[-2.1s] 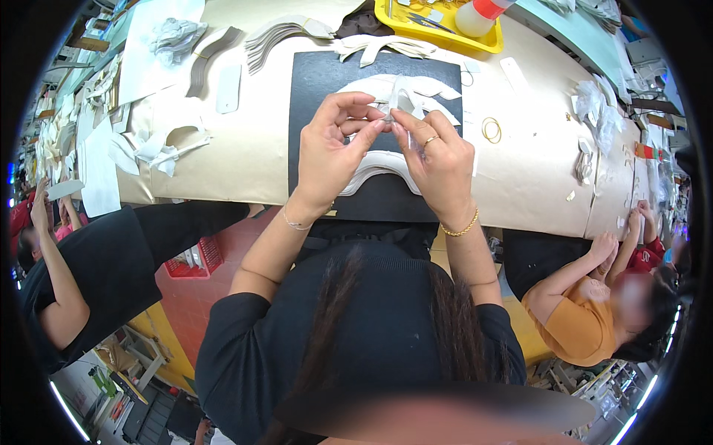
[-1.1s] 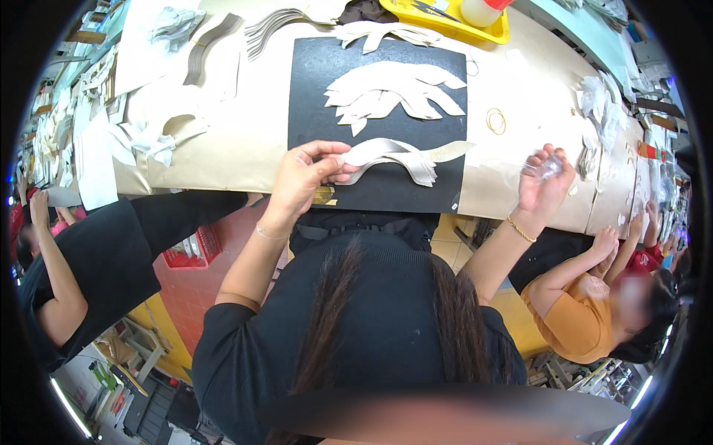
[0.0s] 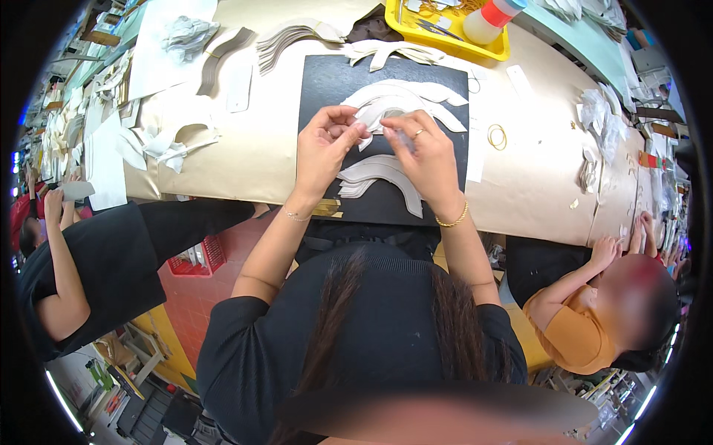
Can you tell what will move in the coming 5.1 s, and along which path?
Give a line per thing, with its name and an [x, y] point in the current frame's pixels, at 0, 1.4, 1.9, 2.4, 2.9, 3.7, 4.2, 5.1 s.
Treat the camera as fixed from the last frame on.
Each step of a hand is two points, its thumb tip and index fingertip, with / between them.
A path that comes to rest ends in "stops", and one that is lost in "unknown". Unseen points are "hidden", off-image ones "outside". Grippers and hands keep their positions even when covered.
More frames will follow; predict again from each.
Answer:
curved cream strip: [387, 105] [385, 123] [418, 136] [397, 167] [397, 167] [397, 167] [397, 167] hidden
curved cream strip: hidden hidden hidden [390, 91] [394, 90] [405, 119] [403, 128] [395, 163]
crumpled clear plastic film: [405, 139] hidden [504, 155] [568, 190] [507, 151] [427, 138] [435, 136] [532, 167]
left hand: [358, 125]/[354, 111] [376, 133]/[379, 132] [353, 150]/[355, 151] [347, 158]/[331, 146] [355, 109]/[350, 104] [389, 133]/[389, 128] [382, 144]/[381, 140] [347, 129]/[331, 112]
right hand: [393, 133]/[390, 122] [392, 142]/[389, 128] [527, 132]/[514, 134] [589, 182]/[582, 179] [499, 124]/[494, 120] [396, 133]/[399, 122] [438, 116]/[429, 120] [551, 144]/[550, 145]

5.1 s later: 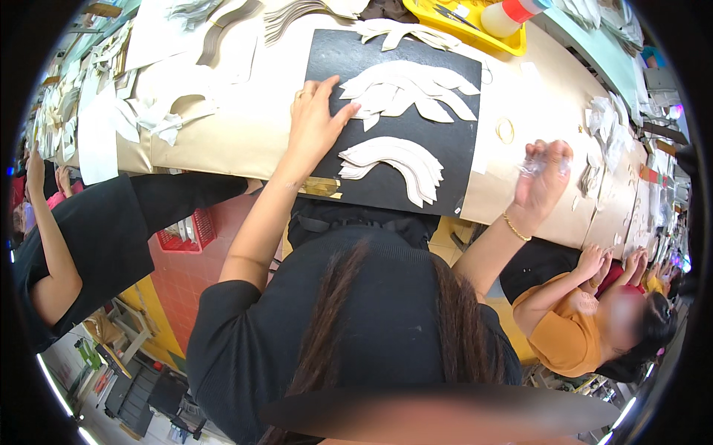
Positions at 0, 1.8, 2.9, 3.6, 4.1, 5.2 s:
curved cream strip: [392, 73] [420, 153] [404, 151] stops
curved cream strip: hidden [421, 95] [426, 91] [400, 105] [399, 109] [401, 113]
crumpled clear plastic film: [540, 166] [551, 175] [482, 135] [429, 127] [437, 144] [424, 152]
left hand: [352, 108]/[338, 89] [359, 168]/[367, 164] [364, 97]/[360, 88] [380, 114]/[367, 97] [385, 125]/[381, 92] [387, 133]/[409, 94]
right hand: [562, 145]/[560, 145] [580, 167]/[572, 162] [480, 112]/[470, 104] [394, 120]/[408, 96] [407, 126]/[411, 110] [406, 127]/[408, 116]

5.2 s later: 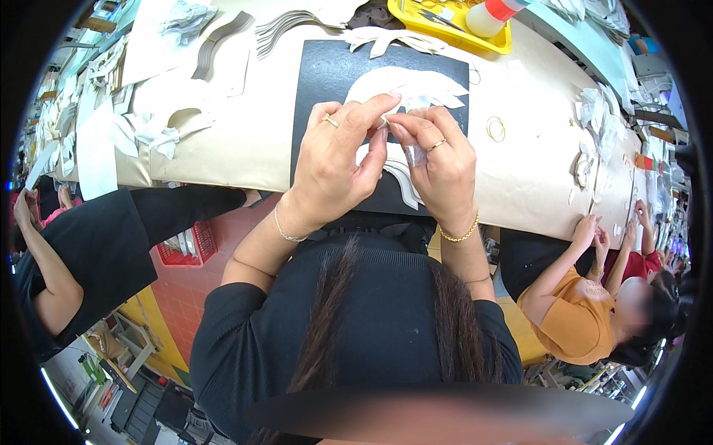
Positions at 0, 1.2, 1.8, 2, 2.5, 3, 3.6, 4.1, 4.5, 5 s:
curved cream strip: [389, 116] [389, 144] [393, 145] [393, 145] [393, 145] [393, 145] [393, 145] hidden hidden hidden
curved cream strip: hidden [411, 90] [411, 88] [418, 80] [408, 78] [420, 112] [432, 117] [399, 145] stops
crumpled clear plastic film: [414, 152] [574, 190] [553, 170] [513, 145] [422, 123] [411, 125] [512, 140] [578, 166] [544, 157] [504, 138]
left hand: [377, 136]/[395, 97] [335, 168]/[336, 156] [391, 117]/[375, 102] [390, 104]/[376, 103] [390, 106]/[392, 105] [383, 108]/[386, 101] [329, 128]/[329, 135] [329, 164]/[319, 175] [366, 117]/[353, 98] [365, 111]/[352, 99]
right hand: [396, 129]/[396, 118] [594, 186]/[591, 178] [561, 145]/[561, 146] [502, 122]/[502, 115] [404, 107]/[404, 90] [404, 113]/[406, 100] [545, 122]/[530, 116] [604, 170]/[598, 161] [552, 133]/[560, 129] [497, 118]/[496, 110]

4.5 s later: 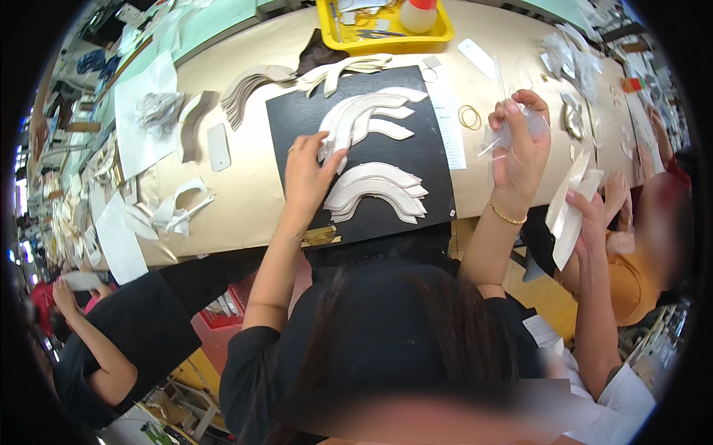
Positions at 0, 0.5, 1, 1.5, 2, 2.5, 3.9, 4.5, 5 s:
curved cream strip: [353, 111] [359, 109] [374, 98] [374, 118] [359, 135] [375, 125] [375, 172] stops
crumpled clear plastic film: [513, 130] [466, 128] [389, 138] [350, 148] [333, 153] [424, 144] [521, 130] outside outside
left hand: [342, 154]/[325, 139] [341, 147]/[326, 139] [331, 133]/[331, 130] [326, 128]/[327, 124] [319, 130]/[315, 126] [304, 143]/[307, 140] [374, 130]/[358, 108] [337, 131]/[322, 112] [327, 131]/[318, 115]
right hand: [510, 103]/[519, 95] [451, 112]/[449, 104] [377, 133]/[380, 124] [356, 142]/[349, 131] [348, 145]/[351, 138] [445, 106]/[426, 101] [519, 93]/[516, 90] outside outside

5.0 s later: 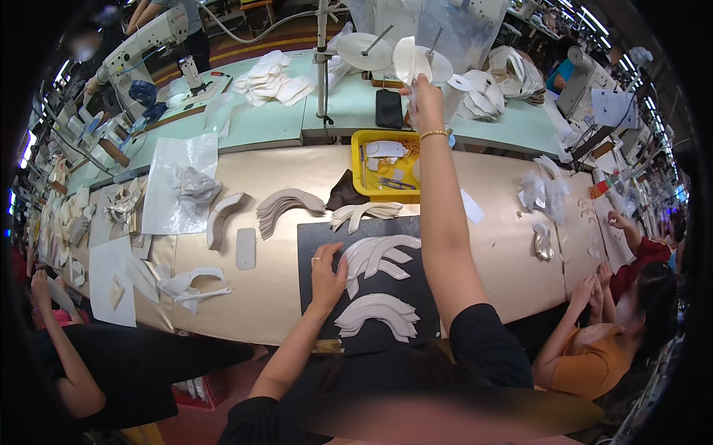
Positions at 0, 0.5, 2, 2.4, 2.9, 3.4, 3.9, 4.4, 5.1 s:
crumpled clear plastic film: [410, 115] hidden [436, 250] [446, 254] [479, 247] [470, 243] [460, 238] [450, 233] [494, 245]
wide cream fabric piece: [411, 61] [417, 70] [409, 221] [420, 227] [482, 222] [480, 238] [470, 282] stops
wide cream fabric piece: [411, 61] [416, 70] [405, 212] [407, 213] [392, 206] [395, 212] [406, 220] [402, 244] [456, 244]
wide cream fabric piece: [411, 61] [416, 70] [399, 214] [401, 213] [369, 197] [384, 208] [399, 218] [374, 222] [341, 227]
left hand: [343, 260]/[338, 246] [404, 74]/[403, 77] [392, 229]/[387, 223] [403, 233]/[398, 230] [389, 226]/[385, 227] [395, 235]/[370, 188] [379, 232]/[410, 211] [382, 243]/[417, 233] [332, 224]/[348, 217]
right hand: [421, 72]/[407, 81] [428, 84]/[420, 93] [396, 257]/[407, 220] [416, 245]/[413, 228] [465, 226]/[468, 219] [486, 239]/[478, 238] [489, 262]/[493, 257] [423, 226]/[428, 195] [479, 226]/[483, 225]

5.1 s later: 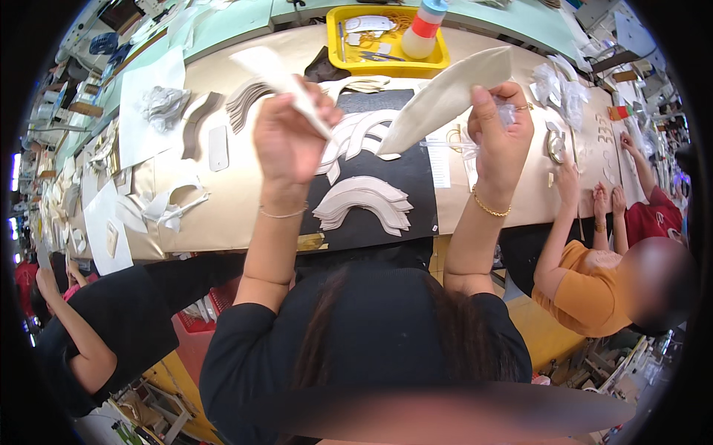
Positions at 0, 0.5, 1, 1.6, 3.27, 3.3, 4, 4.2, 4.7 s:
crumpled clear plastic film: [501, 116] [493, 117] [474, 130] [410, 143] [427, 170] [445, 161] [372, 139] [352, 149] [431, 165]
wide cream fabric piece: [443, 98] [426, 88] [349, 101] [363, 125] [400, 172] [421, 170] [358, 113] [341, 117] [386, 153]
wide cream fabric piece: [285, 87] [255, 112] [268, 107] [325, 100] [340, 163] [330, 170] [322, 104] [324, 108] [361, 129]
left hand: [281, 89]/[304, 80] [319, 101]/[319, 78] [339, 99]/[322, 62] [378, 127]/[367, 82] [345, 159]/[344, 152] [319, 146]/[321, 140] [349, 108]/[352, 100] [338, 114]/[340, 100] [387, 133]/[382, 123]
right hand: [479, 88]/[486, 90] [466, 89]/[476, 96] [426, 106]/[443, 100] [369, 139]/[374, 136] [424, 152]/[425, 149] [449, 139]/[444, 137] [369, 131]/[381, 114] [346, 147]/[365, 112] [408, 158]/[409, 158]

